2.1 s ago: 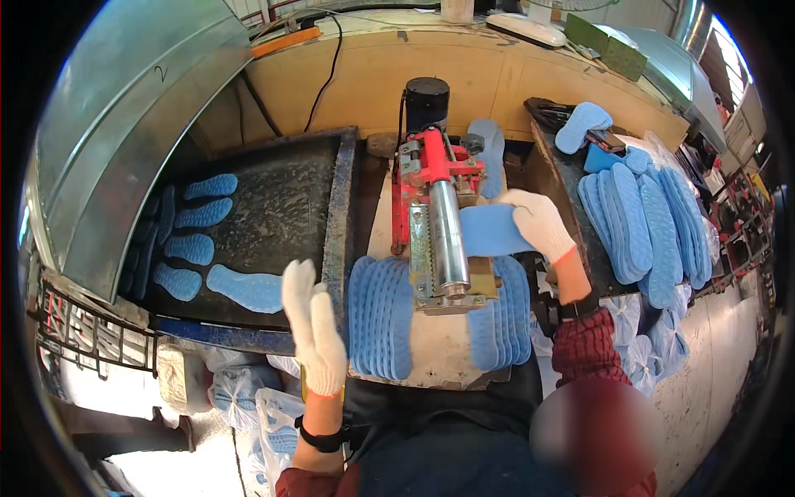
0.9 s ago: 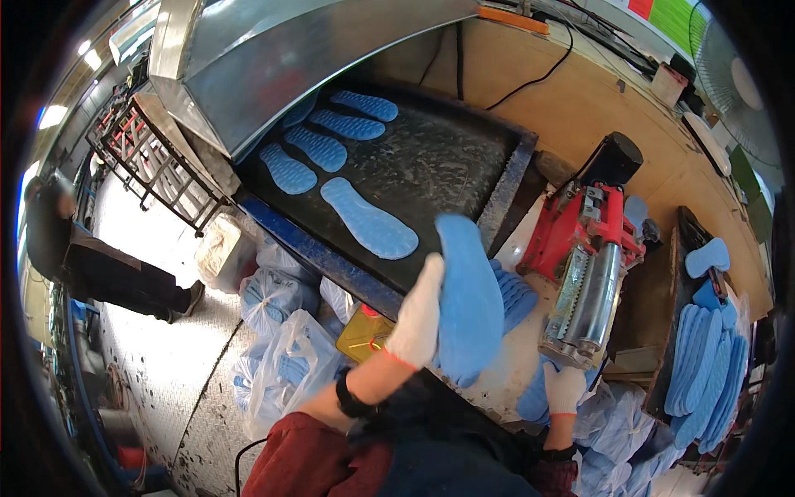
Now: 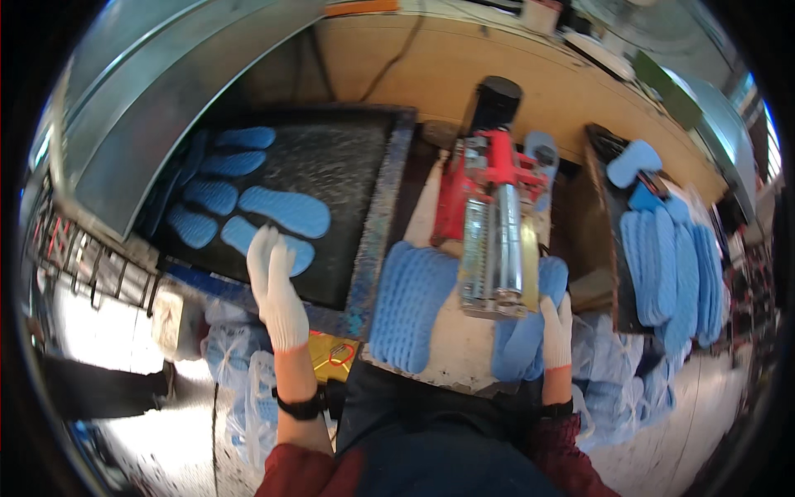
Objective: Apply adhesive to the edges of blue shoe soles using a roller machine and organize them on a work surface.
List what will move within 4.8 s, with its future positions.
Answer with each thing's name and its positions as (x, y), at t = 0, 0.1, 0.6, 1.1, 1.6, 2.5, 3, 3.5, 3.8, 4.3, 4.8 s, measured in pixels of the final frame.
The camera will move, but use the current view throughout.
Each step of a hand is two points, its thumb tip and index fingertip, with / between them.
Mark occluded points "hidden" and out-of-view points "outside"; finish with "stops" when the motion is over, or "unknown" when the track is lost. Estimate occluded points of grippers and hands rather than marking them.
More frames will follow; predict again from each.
blue shoe sole: (537, 311) (559, 282) (510, 240) (461, 234) (404, 317) (297, 173) (283, 167) stops
blue shoe sole: hidden hidden hidden hidden hidden (443, 315) (575, 273) (523, 241) (520, 245) (429, 284) (330, 148)
left hand: (275, 245)/(269, 226) (297, 265)/(292, 245) (411, 242)/(417, 202) (435, 225)/(441, 210) (348, 263)/(391, 258) (269, 137)/(255, 154) (296, 300)/(297, 269) (430, 242)/(435, 204) (463, 223)/(462, 189) (411, 273)/(427, 260) (300, 129)/(319, 129)
right hand: (546, 302)/(548, 289) (563, 292)/(566, 274) (555, 258)/(549, 238) (566, 262)/(565, 245) (447, 313)/(457, 294) (442, 320)/(463, 287) (587, 284)/(583, 256) (541, 208)/(545, 200) (569, 232)/(577, 222) (498, 313)/(509, 294) (501, 321)/(511, 308)

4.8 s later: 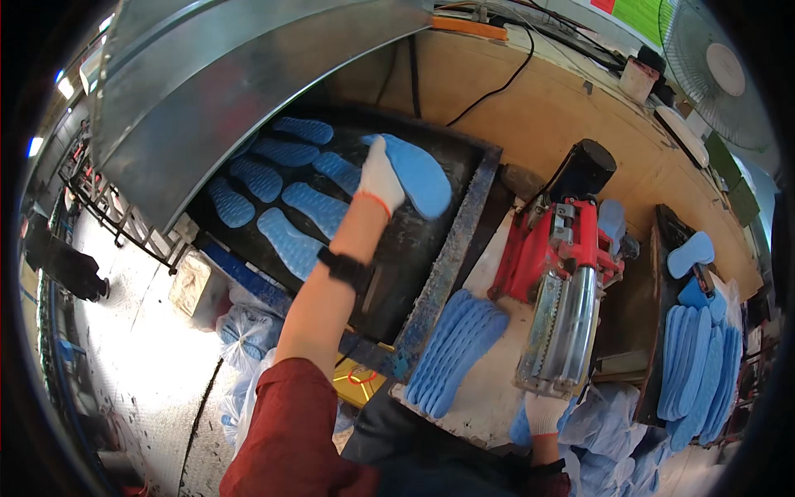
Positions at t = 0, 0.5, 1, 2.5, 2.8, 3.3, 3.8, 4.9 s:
blue shoe sole: (412, 171) (381, 151) (365, 147) stops
blue shoe sole: hidden hidden (482, 364) (504, 308) (505, 334) (480, 365) (476, 395) (571, 328)
left hand: (382, 141)/(402, 147) (384, 118)/(364, 126) (468, 332)/(467, 311) (509, 296)/(509, 269) (519, 315)/(542, 296) (485, 348)/(516, 331) (471, 396)/(483, 346) (541, 305)/(545, 262)
right hand: (531, 383)/(543, 371) (527, 391)/(538, 381) (541, 378)/(547, 370) (519, 398)/(515, 391) (519, 399)/(514, 392) (519, 403)/(514, 393) (477, 444)/(478, 403) (606, 358)/(614, 340)

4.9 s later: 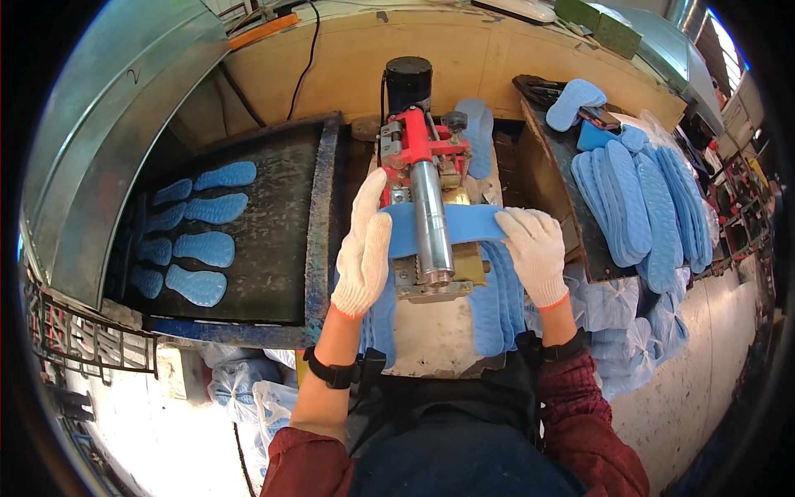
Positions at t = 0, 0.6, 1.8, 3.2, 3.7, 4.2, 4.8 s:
blue shoe sole: (441, 226) (375, 306) (248, 284) stops
blue shoe sole: hidden hidden (500, 283) (389, 237) (303, 258) (270, 238) (249, 243)
left hand: (376, 220)/(373, 182) (343, 284)/(377, 276) (249, 292)/(236, 295) (359, 257)/(376, 239) (263, 251)/(289, 236) (233, 230)/(242, 234) (266, 303)/(269, 275)
right hand: (512, 237)/(505, 216) (438, 303)/(438, 294) (500, 287)/(495, 263) (479, 293)/(492, 263) (482, 295)/(497, 271) (482, 294)/(497, 269) (511, 229)/(501, 203)

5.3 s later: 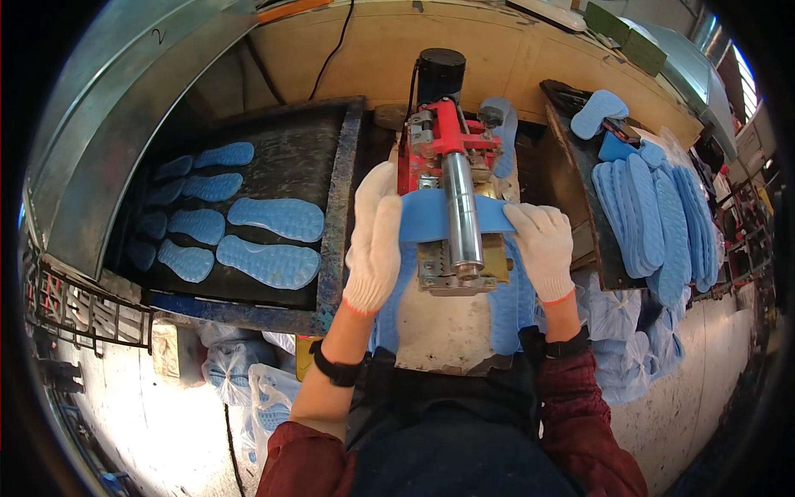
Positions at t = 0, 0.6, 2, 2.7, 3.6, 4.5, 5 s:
blue shoe sole: (450, 214) (394, 288) (270, 180) stops
blue shoe sole: hidden hidden (522, 217) (458, 209) (314, 154) (272, 145) (272, 145)
left hand: (385, 204)/(383, 174) (357, 257)/(390, 251) (299, 236)/(303, 212) (416, 195)/(416, 164) (273, 140)/(298, 132) (385, 174)/(373, 172) (387, 242)/(375, 230)
right hand: (519, 232)/(514, 208) (459, 287)/(459, 271) (549, 206)/(532, 186) (546, 175)/(553, 162) (497, 288)/(505, 270) (482, 290)/(493, 270) (504, 291)/(540, 269)

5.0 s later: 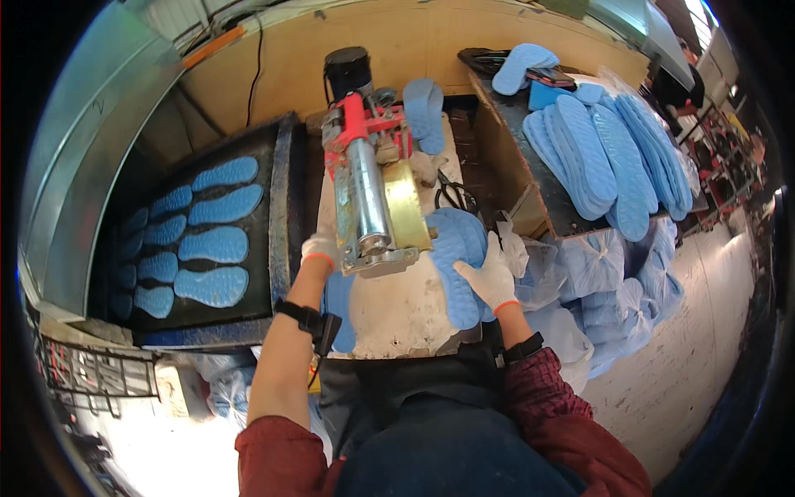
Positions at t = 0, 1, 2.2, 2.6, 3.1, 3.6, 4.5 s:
blue shoe sole: hidden hidden hidden hidden (372, 306) (331, 229) (318, 262)
stack of blue shoe soles: (339, 304) (368, 314) (327, 296) (319, 287) (299, 306) stops
stack of blue shoe soles: (461, 266) (444, 277) (443, 285) (445, 288) (443, 280) (452, 277) (452, 277)
left hand: (339, 242)/(327, 234) (354, 243)/(352, 235) (375, 262)/(351, 239) (368, 263)/(351, 239) (353, 276)/(337, 257) (310, 222)/(313, 189) (288, 251)/(285, 225)
right hand: (458, 264)/(494, 235) (412, 279)/(437, 246) (444, 272)/(456, 245) (446, 274)/(455, 249) (439, 262)/(439, 262) (416, 273)/(423, 272) (416, 279)/(420, 279)

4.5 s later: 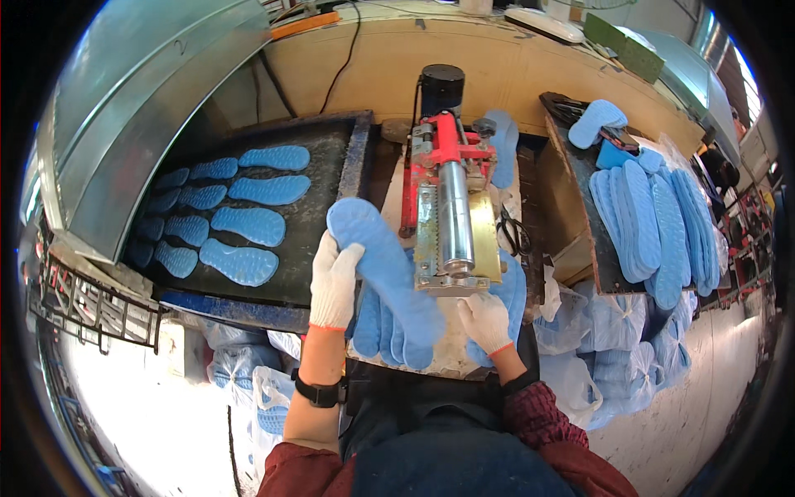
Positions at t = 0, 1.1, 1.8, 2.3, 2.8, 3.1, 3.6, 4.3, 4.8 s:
blue shoe sole: (385, 267) (387, 203) (411, 239) (390, 247) (402, 234) (415, 227) (410, 231) (389, 243) (423, 280)
left hand: (358, 250)/(359, 224) (379, 203)/(375, 189) (400, 255)/(393, 241) (368, 257)/(396, 239) (386, 247)/(399, 239) (391, 230)/(409, 229) (377, 220)/(397, 211) (356, 253)/(379, 228) (363, 271)/(378, 242)

